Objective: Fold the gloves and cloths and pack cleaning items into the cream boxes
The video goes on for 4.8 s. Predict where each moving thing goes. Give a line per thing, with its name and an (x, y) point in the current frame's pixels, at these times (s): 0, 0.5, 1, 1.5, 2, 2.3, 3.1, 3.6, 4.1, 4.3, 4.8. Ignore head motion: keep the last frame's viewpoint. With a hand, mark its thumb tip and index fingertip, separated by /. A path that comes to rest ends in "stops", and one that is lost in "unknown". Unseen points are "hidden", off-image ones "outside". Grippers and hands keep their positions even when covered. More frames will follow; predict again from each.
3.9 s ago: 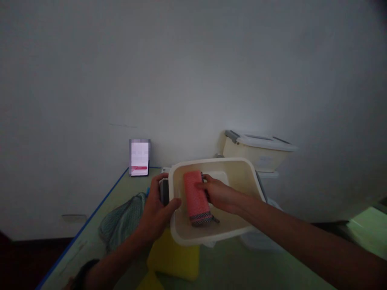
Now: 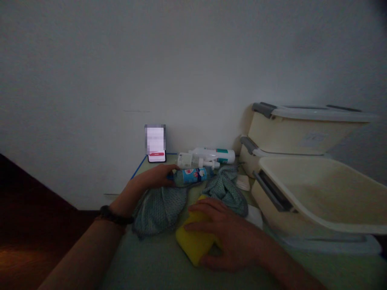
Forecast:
white spray trigger with tube: (192, 154) (192, 154) (192, 154) (192, 154) (200, 156) (205, 158) (173, 151) (179, 142) (188, 171) (189, 155) (190, 153)
left hand: (174, 185)/(181, 171) (176, 186)/(181, 173) (180, 188)/(183, 174) (172, 178)/(173, 168) (209, 159)/(207, 158) (212, 161)/(212, 157) (174, 147)/(171, 147) (174, 139)/(180, 130) (187, 158)/(189, 156) (188, 140)/(186, 155) (179, 136)/(183, 152)
right hand: (203, 274)/(186, 232) (205, 221)/(202, 191) (205, 210)/(202, 192) (213, 193)/(210, 184) (219, 192)/(221, 185) (220, 194)/(220, 185) (225, 169)/(214, 173) (203, 144)/(200, 157) (207, 144)/(195, 147) (207, 146)/(197, 154) (216, 142)/(211, 146)

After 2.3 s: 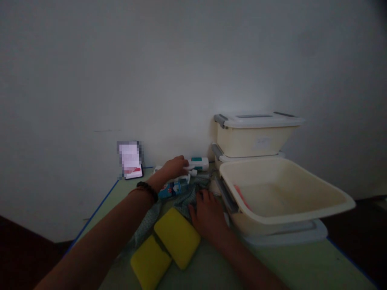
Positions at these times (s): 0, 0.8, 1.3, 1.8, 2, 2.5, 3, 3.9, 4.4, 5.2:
white spray trigger with tube: (184, 168) (144, 167) (147, 158) (158, 186) (158, 170) (158, 168) (165, 167) stops
left hand: (187, 171)/(187, 168) (139, 166)/(139, 165) (129, 160)/(140, 150) (151, 175)/(156, 172) (150, 158)/(151, 172) (136, 156)/(142, 171) (152, 170)/(156, 167) (144, 177)/(154, 166) (143, 176)/(153, 166) (146, 182)/(157, 173)
right hand: (191, 204)/(194, 194) (179, 183)/(172, 187) (155, 162)/(157, 174) (153, 164)/(147, 166) (151, 166)/(150, 173) (162, 161)/(162, 164) (167, 160)/(168, 164) (167, 161)/(173, 164) (161, 166)/(170, 167) (149, 177)/(166, 162)

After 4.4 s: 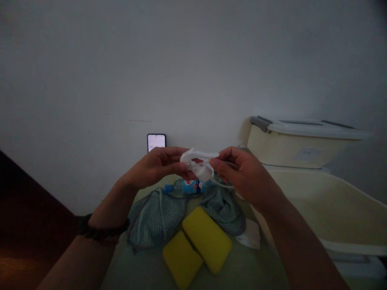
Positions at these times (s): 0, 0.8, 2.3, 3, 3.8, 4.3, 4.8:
white spray trigger with tube: (198, 163) (198, 164) (184, 150) (191, 151) (197, 160) (198, 156) (198, 161)
left hand: (189, 169)/(198, 161) (190, 176)/(201, 168) (183, 156)/(185, 147) (190, 156)/(192, 152) (192, 164)/(200, 153) (194, 159)/(199, 148) (191, 150)/(197, 155)
right hand: (209, 161)/(215, 164) (197, 171)/(210, 158) (216, 151)/(237, 172) (211, 160)/(206, 171) (211, 165)/(206, 170) (213, 158)/(210, 158) (217, 165)/(211, 149)

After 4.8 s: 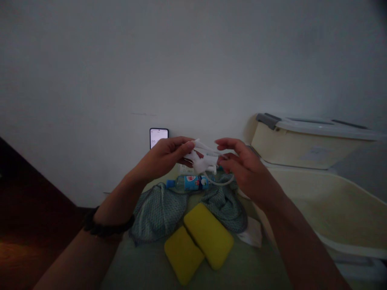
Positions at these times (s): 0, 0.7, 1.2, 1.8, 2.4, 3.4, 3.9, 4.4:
open cream plastic box: (325, 212) (325, 212) (325, 212) (325, 212) (325, 212) (325, 212) (325, 212) (325, 222)
white spray trigger with tube: (203, 157) (198, 158) (195, 165) (203, 161) (200, 161) (215, 168) (296, 169) (352, 172)
left hand: (196, 145)/(201, 150) (194, 147)/(198, 150) (202, 157)/(201, 155) (201, 156)/(198, 154) (198, 154)/(194, 155) (213, 158)/(202, 172) (257, 181)/(247, 179) (291, 194)/(273, 177)
right hand: (222, 161)/(216, 145) (218, 165)/(212, 152) (205, 170)/(203, 170) (197, 174)/(206, 154) (200, 171)/(203, 150) (214, 183)/(217, 155) (294, 184)/(292, 154) (345, 188)/(348, 160)

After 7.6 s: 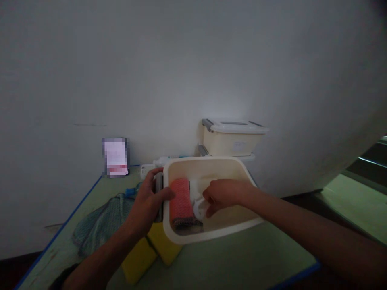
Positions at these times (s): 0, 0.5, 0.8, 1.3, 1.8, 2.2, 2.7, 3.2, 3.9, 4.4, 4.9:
open cream plastic box: (210, 199) (219, 194) (239, 188) (244, 190) stops
white spray trigger with tube: (200, 207) (244, 202) stops
white bottle with teal label: (176, 161) (176, 161) (176, 161) (176, 161) (176, 161) (176, 161) (176, 161) (175, 162) (172, 165) (168, 152) (133, 155)
left hand: (173, 191)/(168, 171) (181, 187)/(176, 169) (208, 181)/(200, 168) (201, 177)/(199, 175) (150, 170)/(150, 165) (150, 179)/(154, 165) (152, 181)/(153, 165) (147, 184)/(150, 168) (143, 176)/(150, 169) (146, 177)/(149, 168) (118, 132)/(125, 127)
right hand: (208, 219)/(212, 206) (215, 191)/(220, 191) (228, 178)/(233, 179) (220, 170)/(219, 176) (171, 170)/(172, 173) (171, 170)/(173, 169) (165, 175)/(169, 173) (169, 168)/(172, 161) (180, 170)/(181, 162) (171, 163)/(178, 152) (138, 170)/(140, 162)

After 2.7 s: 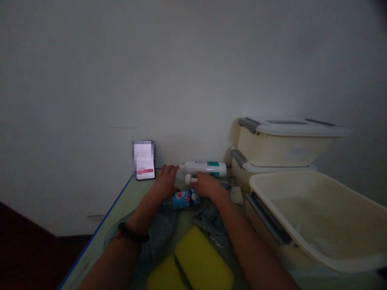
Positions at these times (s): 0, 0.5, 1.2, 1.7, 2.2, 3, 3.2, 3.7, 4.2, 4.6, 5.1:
white bottle with teal label: (205, 168) (204, 168) (200, 170) (197, 156) (167, 162) (160, 166) (158, 166) (169, 182) (162, 171) (149, 181) (140, 219)
left hand: (179, 187)/(180, 169) (174, 190)/(177, 172) (171, 182)/(177, 173) (174, 183)/(176, 172) (151, 135)/(157, 128) (142, 135)/(143, 135) (138, 134)/(142, 137) (133, 138)/(137, 136) (148, 137)/(150, 144) (125, 133)/(140, 132) (124, 142)/(123, 147)
right hand: (193, 182)/(197, 179) (197, 174)/(200, 166) (209, 176)/(209, 167) (200, 168)/(207, 156) (170, 180)/(170, 169) (158, 188)/(173, 170) (154, 191)/(171, 165) (173, 193)/(164, 184) (156, 197)/(174, 172) (148, 208)/(152, 186) (159, 214)/(137, 225)

